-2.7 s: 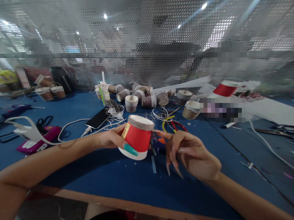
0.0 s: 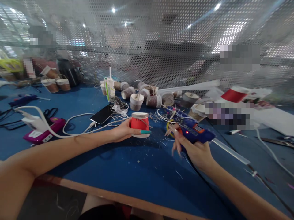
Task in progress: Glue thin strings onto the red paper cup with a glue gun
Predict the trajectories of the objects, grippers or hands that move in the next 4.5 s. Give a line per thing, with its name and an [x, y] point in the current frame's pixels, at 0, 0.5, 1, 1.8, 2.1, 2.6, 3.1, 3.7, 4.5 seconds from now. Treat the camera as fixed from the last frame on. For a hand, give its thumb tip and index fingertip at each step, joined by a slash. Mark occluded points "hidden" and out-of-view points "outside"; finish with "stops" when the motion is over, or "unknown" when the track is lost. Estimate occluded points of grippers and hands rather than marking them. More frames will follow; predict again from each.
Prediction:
blue glue gun: [193, 131] [187, 139] [183, 142] [178, 146] [179, 146] [180, 145] [180, 144] [178, 138] [162, 142]
left hand: [144, 133]/[144, 121] [145, 135]/[145, 122] [146, 137]/[145, 122] [147, 138]/[145, 123] [146, 138]/[146, 122] [143, 138]/[145, 122] [145, 140]/[147, 124] [144, 136]/[144, 122] [144, 131]/[143, 120]
right hand: [172, 130]/[170, 130] [171, 138]/[170, 139] unknown

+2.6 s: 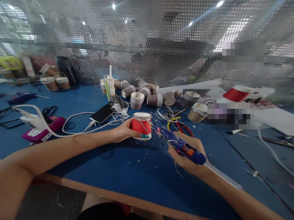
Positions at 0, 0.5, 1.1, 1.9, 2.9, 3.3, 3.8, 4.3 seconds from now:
blue glue gun: [181, 145] [181, 143] [179, 138] [163, 141] stops
left hand: [144, 137]/[146, 121] [146, 139]/[148, 123] [144, 135]/[145, 122] [144, 130]/[144, 120] [145, 139]/[151, 125] [146, 142]/[150, 128] [142, 142]/[150, 128] [142, 142]/[150, 128]
right hand: [169, 144]/[179, 150] [170, 143]/[178, 151] [169, 138]/[177, 144] [162, 149]/[167, 128] [174, 134]/[170, 136] [166, 145]/[161, 142] [181, 127]/[175, 134] [181, 133]/[171, 139]

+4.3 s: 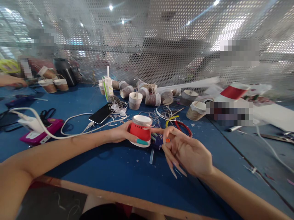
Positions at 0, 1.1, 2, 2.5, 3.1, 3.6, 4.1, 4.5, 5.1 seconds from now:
red paper cup: [141, 131] [140, 132] [140, 132] [140, 133] [140, 133] [140, 132] [140, 131] [134, 116] [137, 119]
left hand: [140, 141]/[148, 127] [137, 142]/[149, 129] [136, 141]/[149, 131] [135, 142]/[149, 129] [135, 141]/[148, 132] [136, 141]/[149, 132] [138, 140]/[150, 131] [141, 124]/[137, 113] [142, 128]/[138, 116]
right hand: [178, 131]/[168, 138] [180, 126]/[175, 135] [183, 124]/[180, 136] [180, 123]/[176, 136] [182, 124]/[176, 133] [184, 125]/[177, 135] [181, 126]/[174, 137] [183, 127]/[179, 131] [164, 152]/[170, 142]

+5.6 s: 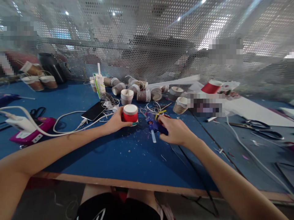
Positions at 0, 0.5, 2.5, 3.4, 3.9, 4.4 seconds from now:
red paper cup: [130, 115] [137, 126] stops
blue glue gun: [155, 124] [171, 115] [184, 106] [174, 110] [196, 124] [198, 130]
left hand: [133, 123]/[128, 109] [136, 137]/[139, 118] [127, 90]/[127, 93] [106, 89]/[102, 87] [108, 91]/[106, 93] [113, 95]/[113, 96]
right hand: [160, 132]/[158, 125] [166, 122]/[163, 120] [174, 114]/[169, 112] [171, 117]/[178, 112] [192, 126]/[201, 122] [187, 118]/[198, 119]

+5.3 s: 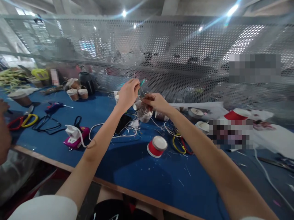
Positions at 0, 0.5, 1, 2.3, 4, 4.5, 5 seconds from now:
tangled bunch of thin strings: [144, 110] [162, 117] [172, 127] [188, 123] stops
single thin string: hidden [142, 97] [138, 97] [155, 110] [161, 115] [154, 113] hidden
left hand: [138, 85]/[138, 89] [127, 71]/[132, 76] [126, 67]/[124, 78] [164, 97]/[158, 103] [162, 112]/[157, 116] [156, 107]/[151, 112] [166, 113]/[158, 112]
right hand: [137, 99]/[144, 104] [158, 108]/[159, 111] [168, 118]/[170, 120] [152, 112]/[155, 117] [154, 108]/[160, 110] [157, 110]/[166, 111] unknown

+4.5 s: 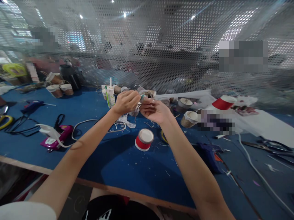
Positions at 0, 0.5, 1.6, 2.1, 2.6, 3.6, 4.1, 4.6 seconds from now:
single thin string: [140, 104] hidden hidden [139, 102] [145, 102] [158, 103] [162, 99] [148, 95]
left hand: [140, 97]/[136, 103] [150, 103]/[144, 102] [147, 103]/[144, 107] [138, 93]/[139, 92] [149, 107]/[148, 108] [149, 114]/[149, 118] [137, 93]/[130, 102] [137, 86]/[133, 97]

